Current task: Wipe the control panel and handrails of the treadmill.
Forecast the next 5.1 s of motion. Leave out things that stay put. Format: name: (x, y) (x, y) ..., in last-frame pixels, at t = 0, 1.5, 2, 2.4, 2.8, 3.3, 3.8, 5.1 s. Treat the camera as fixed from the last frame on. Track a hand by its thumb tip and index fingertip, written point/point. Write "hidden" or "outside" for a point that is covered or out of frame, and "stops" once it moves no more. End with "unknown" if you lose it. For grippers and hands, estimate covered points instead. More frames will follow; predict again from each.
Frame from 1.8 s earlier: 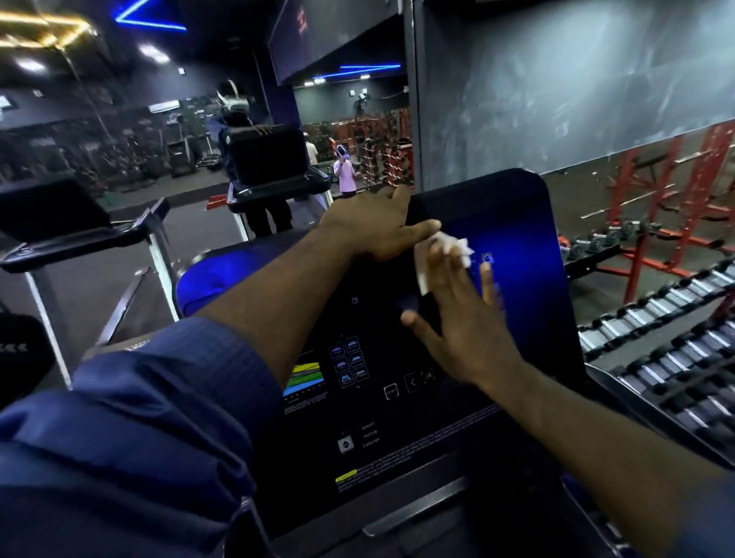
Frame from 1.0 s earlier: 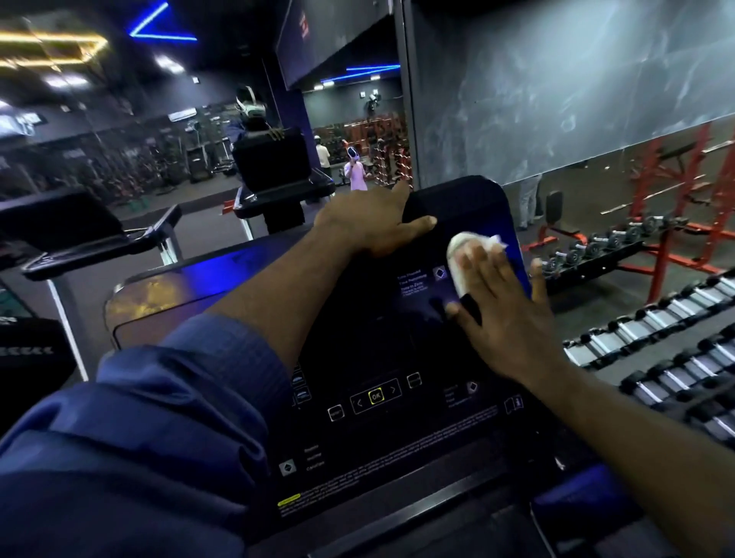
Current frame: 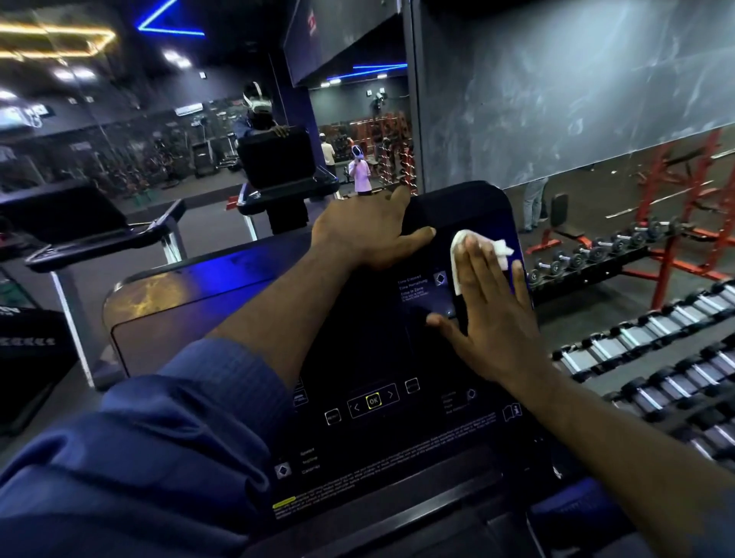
white cleaning wipe: (474, 253) (521, 334) (513, 362) (506, 367) (462, 356) (377, 284) (310, 312) (162, 374)
left hand: (433, 228)/(398, 196) (439, 326)/(431, 239) (407, 390)/(385, 327) (378, 389)/(347, 331) (348, 373)/(311, 317) (288, 353)/(260, 296) (235, 356)/(207, 299) (100, 332)/(153, 326)
right hand: (435, 309)/(469, 247) (482, 369)/(516, 326) (470, 397)/(511, 353) (462, 405)/(503, 359) (427, 402)/(461, 346) (340, 338)/(382, 276) (278, 374)/(312, 299) (160, 421)/(156, 350)

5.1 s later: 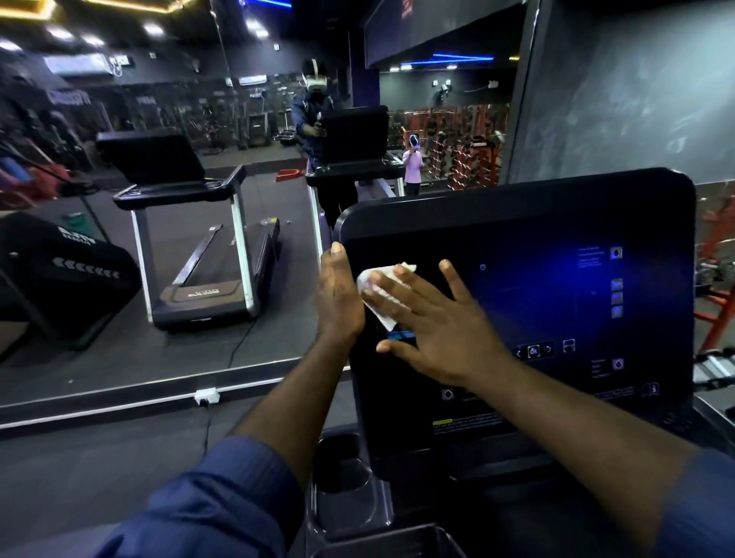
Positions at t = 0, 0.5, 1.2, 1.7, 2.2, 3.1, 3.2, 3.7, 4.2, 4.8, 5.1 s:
white cleaning wipe: (384, 290) (507, 259) (454, 410) (488, 421) (592, 330) (541, 250) (476, 268) (613, 257) (632, 246) (523, 399) (603, 418)
left hand: (334, 246)/(355, 253) (394, 272)/(338, 232) (420, 347)/(409, 296) (436, 379)/(434, 327) (475, 319)/(468, 264) (509, 227)/(484, 177) (518, 216)/(485, 177) (528, 228)/(486, 181) (523, 277)/(501, 212) (503, 444)/(481, 402) (492, 497)/(472, 512)
right hand: (379, 328)/(379, 269) (468, 293)/(505, 254) (452, 446)/(453, 394) (480, 461)/(484, 409) (539, 358)/(574, 327) (494, 288)/(523, 248) (455, 293)/(468, 250) (560, 275)/(609, 252) (591, 289)/(637, 251) (574, 420)/(546, 386) (620, 449)/(608, 416)

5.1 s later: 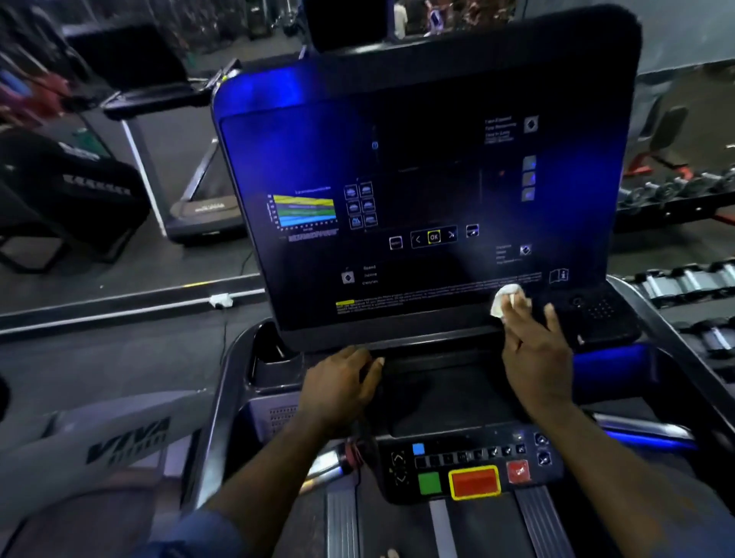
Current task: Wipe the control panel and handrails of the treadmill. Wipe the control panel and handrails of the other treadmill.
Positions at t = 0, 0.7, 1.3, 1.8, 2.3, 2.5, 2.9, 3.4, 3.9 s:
white cleaning wipe: (506, 300) (485, 332) (456, 456) outside hidden hidden hidden hidden hidden
left hand: (380, 361)/(364, 372) (402, 432)/(383, 405) (396, 494)/(380, 468) outside unknown
right hand: (517, 327)/(511, 298) (513, 349)/(487, 335) (454, 448)/(444, 440) outside unknown

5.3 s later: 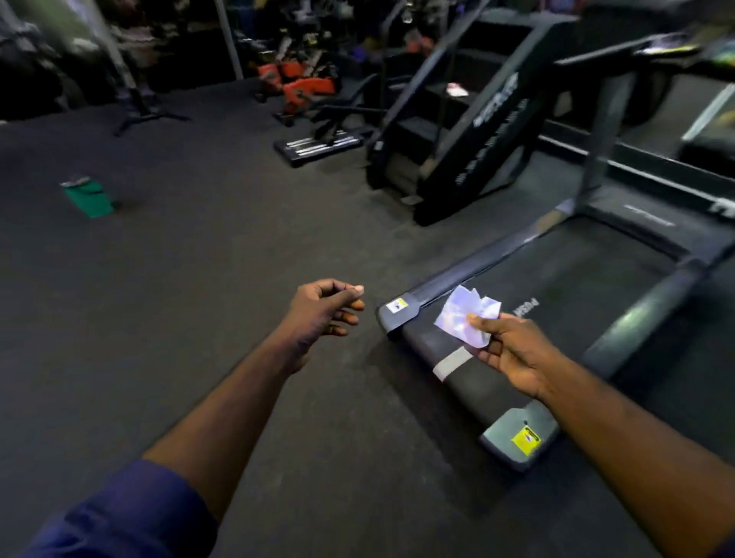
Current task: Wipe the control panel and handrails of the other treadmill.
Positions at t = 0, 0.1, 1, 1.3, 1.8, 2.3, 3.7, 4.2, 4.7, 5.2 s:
white cleaning wipe: (467, 315) (498, 287) (603, 179) (626, 140) outside outside outside outside outside outside
left hand: (365, 282)/(361, 288) (392, 241)/(388, 249) (553, 138)/(548, 147) (586, 105)/(581, 116) outside outside outside outside outside outside
right hand: (471, 319)/(470, 309) (495, 292)/(496, 282) (598, 171)/(604, 172) (620, 133)/(630, 137) outside outside outside outside outside outside

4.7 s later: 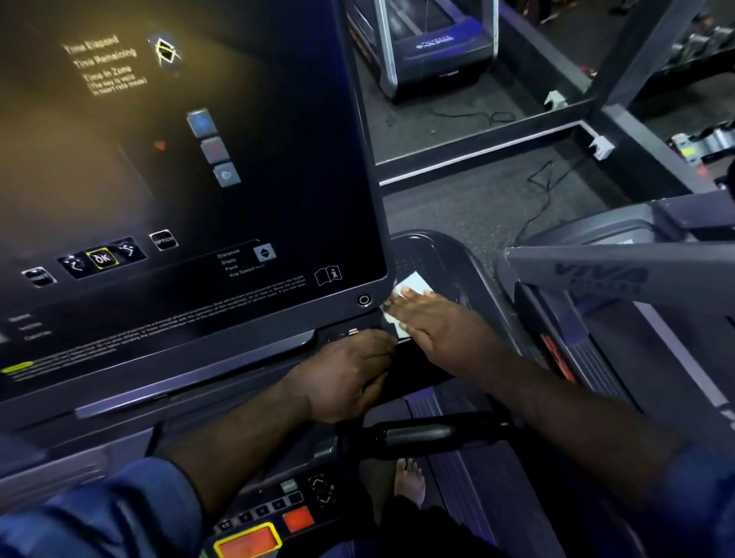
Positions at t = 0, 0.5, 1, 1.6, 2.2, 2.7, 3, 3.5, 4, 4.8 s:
white cleaning wipe: (408, 301) (408, 283) (404, 242) (433, 302) (463, 278) (438, 245) (484, 310) (470, 275) (485, 311) (529, 381)
left hand: (383, 368)/(389, 362) (390, 342)/(391, 326) (396, 344)/(387, 333) (396, 347)/(390, 332) (443, 321)/(435, 308) (439, 321)/(435, 297) (436, 322)/(434, 298) (445, 323)/(435, 299) (493, 426)/(469, 393) (484, 460)/(497, 385)
right hand: (411, 328)/(391, 305) (405, 311)/(387, 286) (392, 281)/(378, 253) (423, 333)/(412, 295) (463, 299)/(456, 264) (448, 263)/(439, 234) (481, 335)/(484, 294) (473, 300)/(471, 264) (484, 334)/(488, 293) (525, 400)/(537, 353)

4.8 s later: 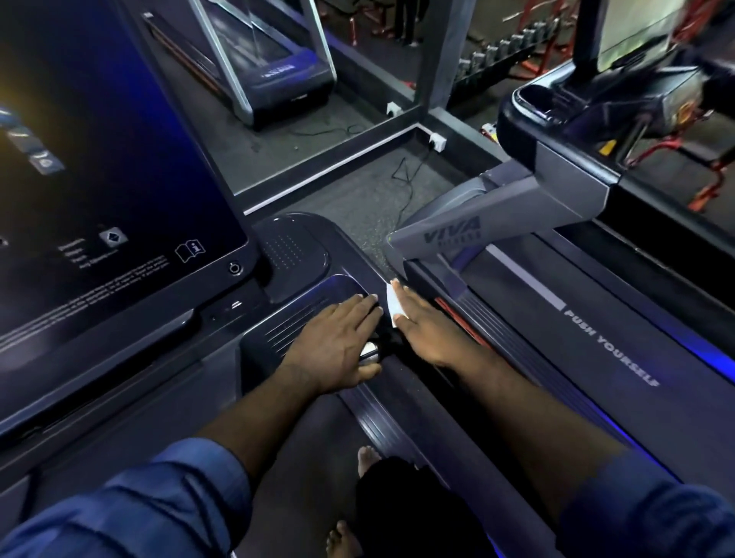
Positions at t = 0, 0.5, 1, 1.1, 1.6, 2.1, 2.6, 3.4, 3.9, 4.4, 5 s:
white cleaning wipe: (395, 303) (381, 278) (348, 241) (336, 229) (404, 302) (375, 298) (358, 298) (255, 335) (280, 356) (338, 302) (368, 309)
left hand: (376, 372)/(371, 312) (382, 363)/(376, 298) (383, 360)/(374, 297) (383, 360)/(374, 297) (385, 362)/(378, 297) (354, 376)/(326, 347) (314, 392)/(292, 366) (214, 351)/(216, 347) (217, 346)/(217, 347) (256, 336)/(246, 339) (238, 347)/(242, 339)
right hand: (395, 317)/(395, 281) (381, 293)/(377, 284) (351, 248)/(345, 229) (339, 233)/(331, 218) (407, 318)/(400, 287) (389, 326)/(368, 285) (378, 323)/(355, 309) (281, 357)/(245, 338) (309, 355)/(282, 370) (362, 308)/(360, 317) (378, 328)/(386, 329)

